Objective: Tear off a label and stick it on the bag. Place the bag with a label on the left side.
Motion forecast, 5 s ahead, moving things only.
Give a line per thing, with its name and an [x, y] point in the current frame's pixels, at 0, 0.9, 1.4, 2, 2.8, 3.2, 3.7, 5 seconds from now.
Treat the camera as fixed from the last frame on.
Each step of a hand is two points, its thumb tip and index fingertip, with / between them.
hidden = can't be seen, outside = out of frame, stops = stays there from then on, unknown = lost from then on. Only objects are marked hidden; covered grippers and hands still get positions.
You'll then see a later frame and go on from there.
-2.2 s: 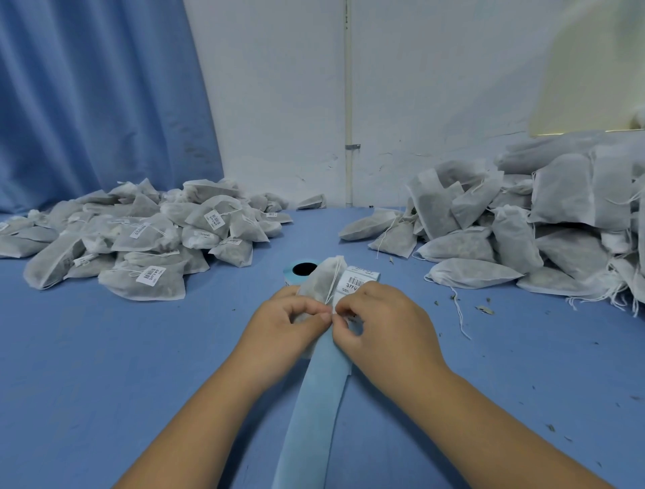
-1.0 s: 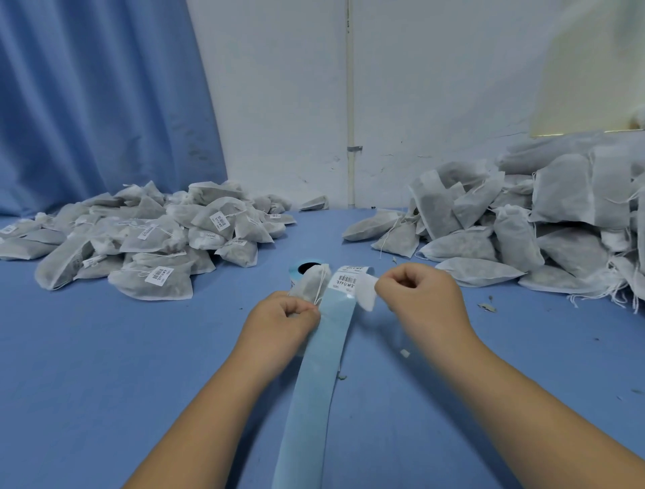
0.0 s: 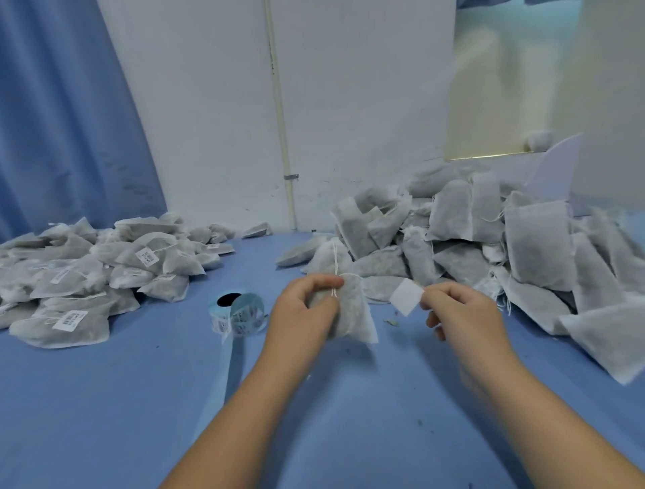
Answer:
white drawstring mesh bag: [345, 297] [357, 324] [357, 316] [362, 316] [372, 318] [364, 321] [322, 320] [37, 225]
white barcode label: [406, 297] [371, 316] [365, 322] [360, 321] [373, 325] [361, 334] [325, 325] hidden
left hand: [328, 301]/[345, 281] [368, 329]/[376, 301] [371, 338]/[372, 297] [361, 325]/[356, 285] [369, 323]/[371, 319] [350, 310]/[357, 327] [321, 336]/[320, 313] [138, 304]/[146, 300]
right hand: [423, 298]/[419, 305] [373, 315]/[383, 327] [371, 329]/[358, 325] [366, 316]/[371, 307] [374, 305]/[371, 324] [353, 348]/[351, 327] [334, 312]/[320, 326] [125, 249]/[123, 248]

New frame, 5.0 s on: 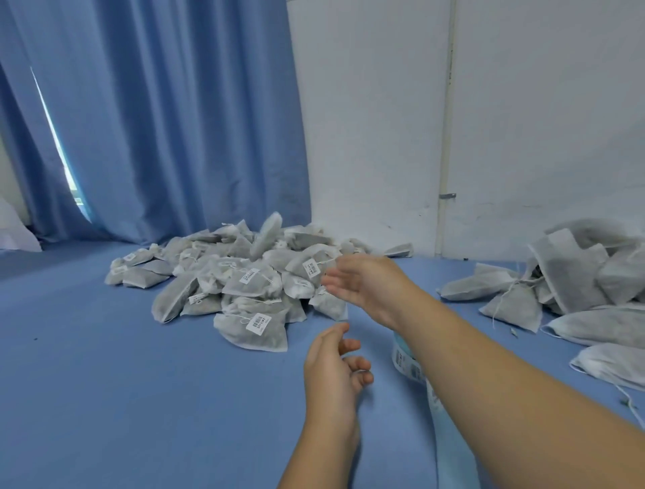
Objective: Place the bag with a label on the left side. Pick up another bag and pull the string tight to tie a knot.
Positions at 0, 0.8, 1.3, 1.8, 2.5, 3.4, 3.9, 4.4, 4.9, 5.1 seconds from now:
left hand: [343, 328]/[350, 326] [644, 327]/outside outside outside outside outside outside outside outside outside
right hand: [334, 266]/[332, 265] outside outside outside outside outside outside outside outside outside

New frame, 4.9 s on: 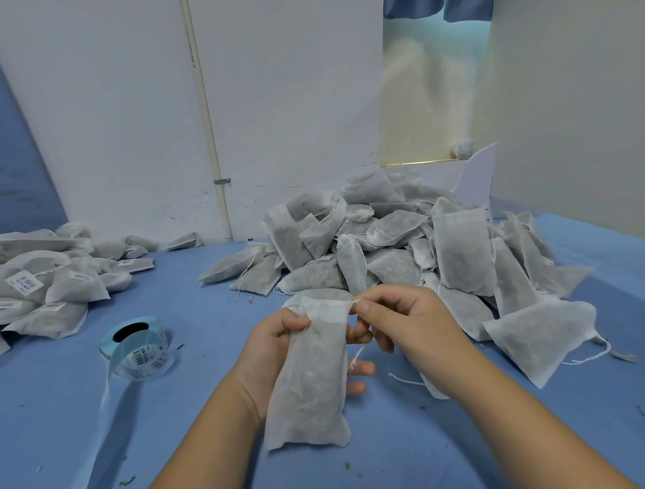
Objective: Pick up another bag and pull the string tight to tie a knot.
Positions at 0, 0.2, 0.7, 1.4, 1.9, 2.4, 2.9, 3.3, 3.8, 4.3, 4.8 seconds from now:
white drawstring mesh bag: [311, 373] [310, 373] [339, 368] [343, 343] [358, 374] [319, 421] [312, 439] [304, 443] [307, 434] [325, 411] [332, 430]
left hand: [313, 327]/[352, 325] [314, 333]/[350, 341] [383, 346]/[356, 286] [340, 349]/[366, 289] [372, 361]/[397, 335] [351, 339]/[375, 358] [370, 330]/[387, 358] [361, 317]/[386, 343] [342, 301]/[381, 298] [330, 295]/[360, 284] [353, 325]/[366, 338]
right hand: [354, 305]/[348, 318] [355, 308]/[352, 324] [368, 301]/[368, 317] [382, 284]/[426, 300] [434, 250]/[472, 277] [402, 276]/[439, 297] [413, 285]/[417, 300] [400, 286]/[402, 299] [377, 296]/[376, 310] [364, 306]/[364, 321] [371, 317]/[371, 327]

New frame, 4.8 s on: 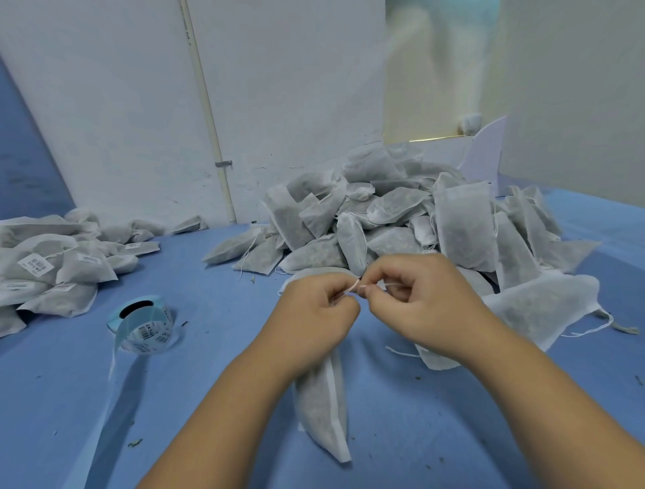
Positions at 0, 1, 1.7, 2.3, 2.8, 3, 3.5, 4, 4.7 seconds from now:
white drawstring mesh bag: [321, 393] [323, 404] [326, 412] [304, 409] [317, 405] [319, 404] [319, 396] [321, 401] [320, 403]
left hand: [347, 298]/[360, 311] [349, 287]/[355, 306] [361, 311]/[363, 330] [367, 313]/[369, 323] [365, 305]/[364, 320] [363, 292]/[369, 311] [353, 281]/[354, 302] [355, 286]/[353, 310] [364, 290]/[369, 313]
right hand: [364, 289]/[364, 299] [357, 288]/[354, 301] [365, 314]/[362, 324] [376, 322]/[370, 325] [382, 317]/[376, 322] [377, 312]/[371, 318] [352, 294]/[363, 284] [364, 298]/[350, 298] [363, 302]/[355, 305]

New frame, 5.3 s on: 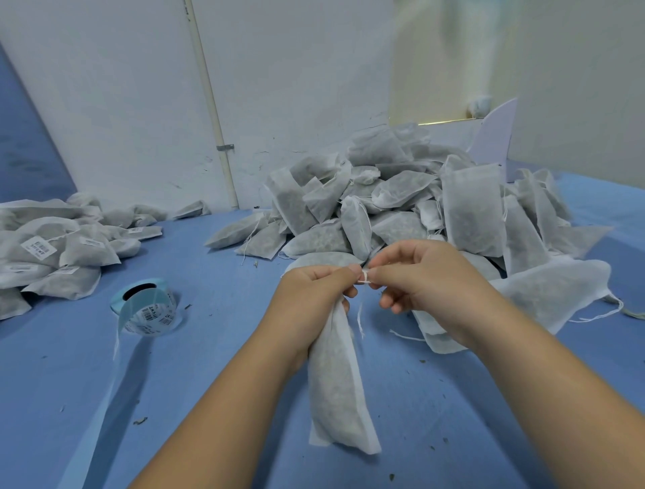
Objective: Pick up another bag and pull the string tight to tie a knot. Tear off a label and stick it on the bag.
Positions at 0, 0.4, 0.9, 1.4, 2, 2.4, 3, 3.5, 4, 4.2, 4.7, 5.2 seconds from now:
blue label roll with backing strip: [144, 305] [144, 305] [144, 305] [144, 305] [144, 305] [144, 305] [144, 305] [130, 307] [116, 309] [120, 309] [117, 298] [100, 302]
white drawstring mesh bag: [340, 378] [340, 378] [341, 376] [324, 377] [329, 384] [336, 321] [290, 312] [118, 325] [61, 354] [77, 349] [81, 359] [78, 381]
white barcode label: hidden hidden hidden hidden hidden hidden hidden hidden [109, 345] [125, 341] [119, 318] [134, 321]
left hand: [365, 267]/[368, 286] [360, 266]/[369, 283] [358, 265]/[366, 284] [346, 274]/[353, 298] [350, 331]/[350, 345] [329, 268]/[342, 283] [296, 288]/[307, 281] [107, 307]/[129, 294] [38, 335]/[53, 323] [47, 334]/[18, 287] [92, 332]/[95, 331] [104, 338]/[105, 346]
right hand: [369, 277]/[369, 274] [365, 278]/[357, 281] [362, 275]/[364, 282] [397, 257]/[394, 268] [407, 242]/[406, 250] [341, 301]/[342, 305] [307, 319]/[289, 304] [148, 316]/[91, 304] [120, 336]/[127, 334] [142, 346]/[138, 334] [132, 335]/[133, 319] [146, 338]/[138, 320]

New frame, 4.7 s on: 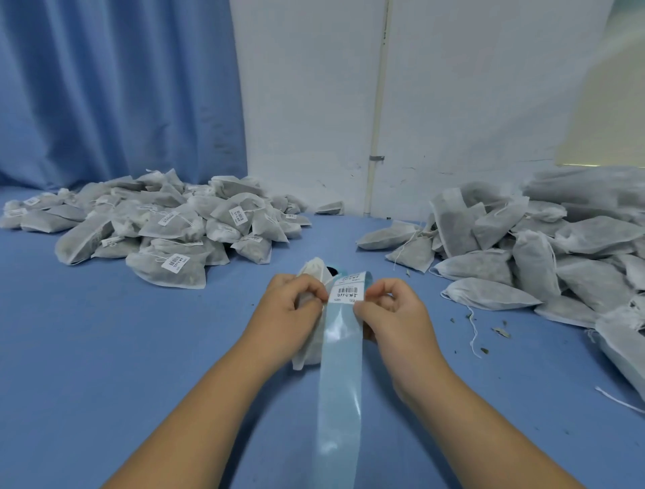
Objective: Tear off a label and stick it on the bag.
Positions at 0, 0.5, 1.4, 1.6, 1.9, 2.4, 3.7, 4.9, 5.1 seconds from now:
white drawstring mesh bag: [312, 318] [317, 336] [331, 299] [331, 298] [331, 296] [327, 295] [487, 296] [505, 344] [504, 344]
white barcode label: [347, 293] [355, 299] [355, 302] [356, 303] [356, 305] [358, 307] [564, 312] [517, 331] [518, 332]
left hand: [317, 298]/[330, 299] [335, 307]/[343, 314] [347, 319]/[358, 325] [348, 317]/[358, 324] [347, 320]/[358, 325] [339, 317]/[350, 322] [472, 269]/[505, 258] [521, 339]/[525, 302] [514, 342]/[520, 298]
right hand: [354, 311]/[362, 298] [360, 317]/[360, 299] [351, 319]/[349, 324] [351, 320]/[351, 327] [353, 321]/[355, 329] [362, 318]/[360, 325] [581, 318]/[579, 324] [530, 337]/[526, 339] [524, 341]/[516, 340]

